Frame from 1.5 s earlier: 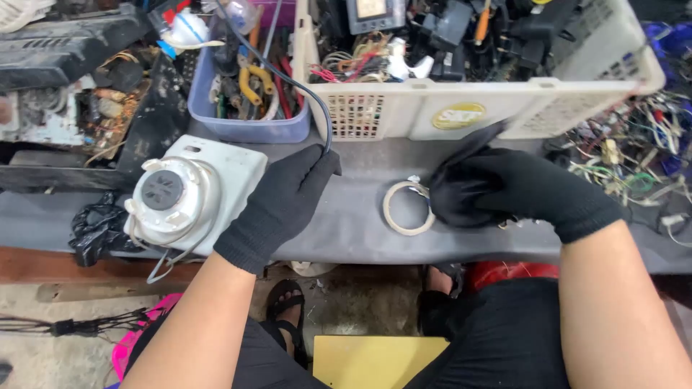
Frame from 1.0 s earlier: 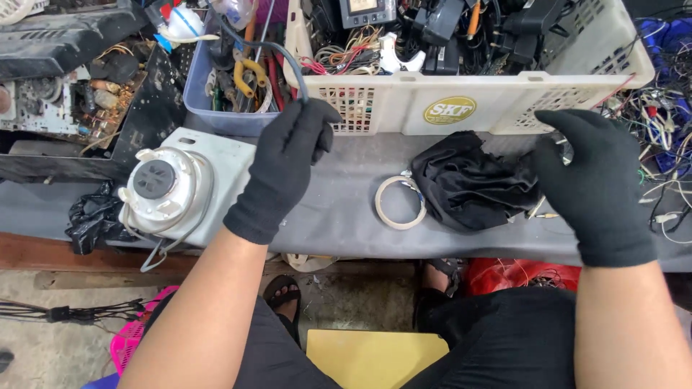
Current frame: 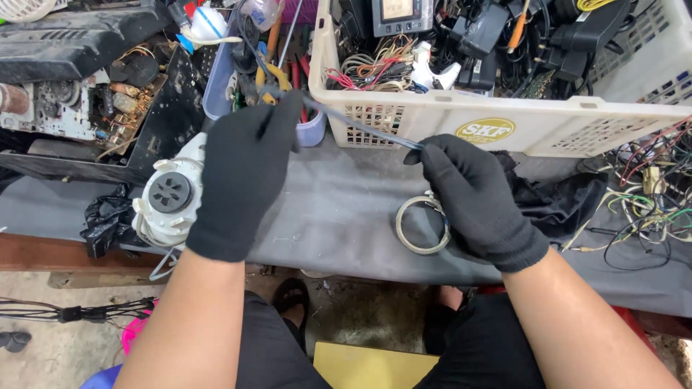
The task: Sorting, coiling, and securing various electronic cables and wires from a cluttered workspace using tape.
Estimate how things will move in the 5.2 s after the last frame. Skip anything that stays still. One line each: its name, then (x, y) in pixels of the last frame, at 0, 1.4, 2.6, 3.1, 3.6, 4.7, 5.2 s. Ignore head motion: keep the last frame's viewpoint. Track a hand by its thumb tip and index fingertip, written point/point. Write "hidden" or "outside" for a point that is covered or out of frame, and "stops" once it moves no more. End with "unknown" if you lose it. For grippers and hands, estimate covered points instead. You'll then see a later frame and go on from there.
blue-gray RCA cable: (351, 122) (427, 206) (432, 144) (436, 129) (429, 146) (413, 159) (378, 178)
left hand: (294, 95)/(292, 160) (411, 216)/(360, 222) (376, 150)/(386, 134) (399, 156)/(403, 142) (409, 173)/(416, 167) (342, 159)/(334, 149) (350, 157)/(339, 146)
right hand: (427, 148)/(410, 165) (488, 102)/(485, 144) (451, 122)/(432, 142) (452, 120)/(441, 121) (403, 141)/(403, 145) (397, 153)/(399, 169) (362, 175)/(370, 192)

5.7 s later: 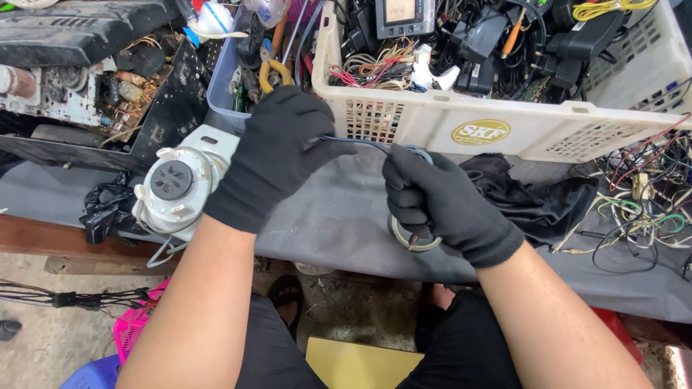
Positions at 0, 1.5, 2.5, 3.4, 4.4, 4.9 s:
blue-gray RCA cable: (400, 153) (491, 155) (398, 192) (464, 146) (576, 151) (580, 153)
left hand: (358, 145)/(336, 136) (398, 161)/(378, 148) (382, 184)/(365, 160) (441, 168)/(451, 147) (512, 199)/(518, 133) (485, 201)/(449, 165)
right hand: (391, 147)/(397, 184) (544, 92)/(516, 141) (367, 221)/(369, 214) (455, 124)/(441, 124) (539, 138)/(544, 172) (536, 144)/(564, 167)

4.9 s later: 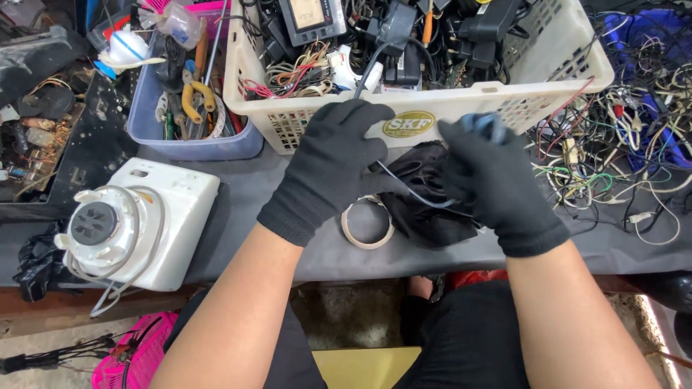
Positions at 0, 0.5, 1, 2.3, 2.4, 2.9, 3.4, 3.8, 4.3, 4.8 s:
blue-gray RCA cable: (481, 132) (418, 188) (443, 192) (467, 161) (453, 164) (399, 176) (389, 186) (312, 193) (316, 215) (351, 165)
left hand: (409, 192)/(372, 162) (415, 176)/(399, 168) (403, 164)/(399, 136) (413, 196)/(438, 173) (404, 201)/(430, 174) (346, 217)/(367, 183) (318, 231)/(326, 241) (321, 237)/(289, 232) (311, 231)/(299, 175) (288, 165)/(295, 136)
right hand: (441, 129)/(469, 148) (380, 199)/(389, 204) (410, 217)/(428, 226) (488, 108)/(464, 131) (476, 111)/(456, 128) (419, 107)/(417, 135) (408, 99)/(431, 141) (277, 218)/(285, 212) (286, 255)/(287, 228) (327, 170)/(331, 179)

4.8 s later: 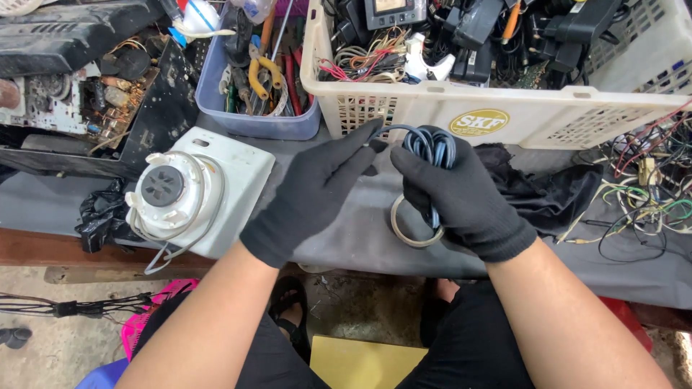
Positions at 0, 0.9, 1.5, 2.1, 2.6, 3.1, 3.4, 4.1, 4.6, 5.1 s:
blue-gray RCA cable: (430, 157) (435, 149) (432, 142) (424, 251) (409, 249) (354, 211) (352, 218) (345, 218) (348, 193) (344, 171)
roll of tape: (416, 221) (416, 221) (416, 221) (416, 221) (416, 221) (416, 221) (416, 221) (416, 221) (416, 221) (396, 210)
left hand: (368, 149)/(378, 120) (402, 187)/(401, 164) (412, 190)/(410, 167) (405, 252)/(432, 177) (356, 212)/(358, 223) (331, 223)/(336, 229) (336, 215)/(333, 226) (353, 213)/(333, 226) (346, 209)/(328, 212) (353, 196)/(342, 206)
right hand: (402, 159)/(402, 169) (403, 135)/(415, 145) (389, 145)/(403, 159) (349, 209)/(355, 199) (373, 247)/(359, 232) (359, 214)/(374, 217) (355, 216)/(363, 217) (347, 210)/(331, 191) (410, 234)/(411, 217) (401, 231)/(401, 220)

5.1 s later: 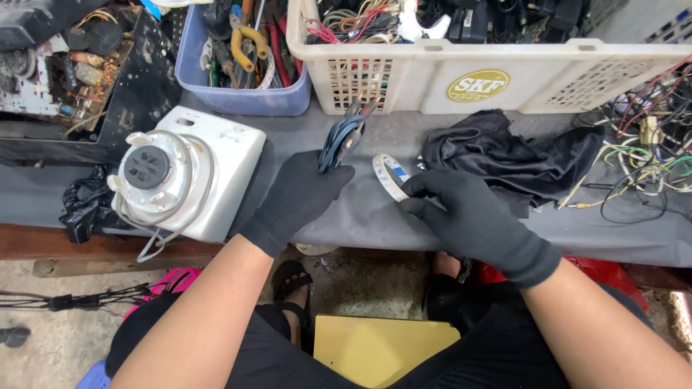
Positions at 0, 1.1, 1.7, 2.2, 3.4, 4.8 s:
blue-gray RCA cable: (339, 145) (357, 146) (365, 150) (368, 151) (376, 159) (369, 150)
left hand: (351, 171)/(339, 183) (378, 170)/(363, 188) (388, 171)/(375, 178) (393, 168)/(378, 172) (391, 179)/(378, 179) (388, 172)/(377, 173)
right hand: (403, 203)/(402, 192) (406, 160)/(403, 150) (400, 164)/(391, 154) (395, 168)/(392, 149) (403, 172)/(399, 163) (405, 181)/(399, 167)

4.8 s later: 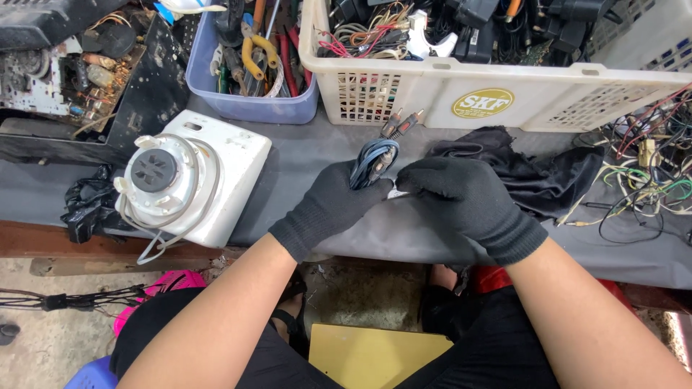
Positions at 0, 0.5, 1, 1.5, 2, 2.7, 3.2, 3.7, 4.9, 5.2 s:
blue-gray RCA cable: (373, 161) (363, 153) (366, 152) (377, 159) (368, 146) (372, 143) (383, 144) (382, 142) (388, 142) (392, 149)
left hand: (392, 184)/(380, 184) (389, 180)/(372, 192) (388, 178)/(370, 190) (396, 178)/(382, 182) (384, 172)/(377, 172) (389, 168)/(377, 177) (399, 168)/(389, 174) (397, 165)/(382, 173) (396, 169)/(384, 170) (379, 177)/(365, 171)
right hand: (408, 193)/(403, 179) (392, 182)/(393, 181) (396, 180)/(393, 176) (399, 193)/(403, 187) (400, 173)/(392, 178) (396, 189)/(389, 170) (405, 185)/(401, 172) (399, 177)/(398, 184) (401, 192)/(393, 185) (408, 179)/(404, 182)

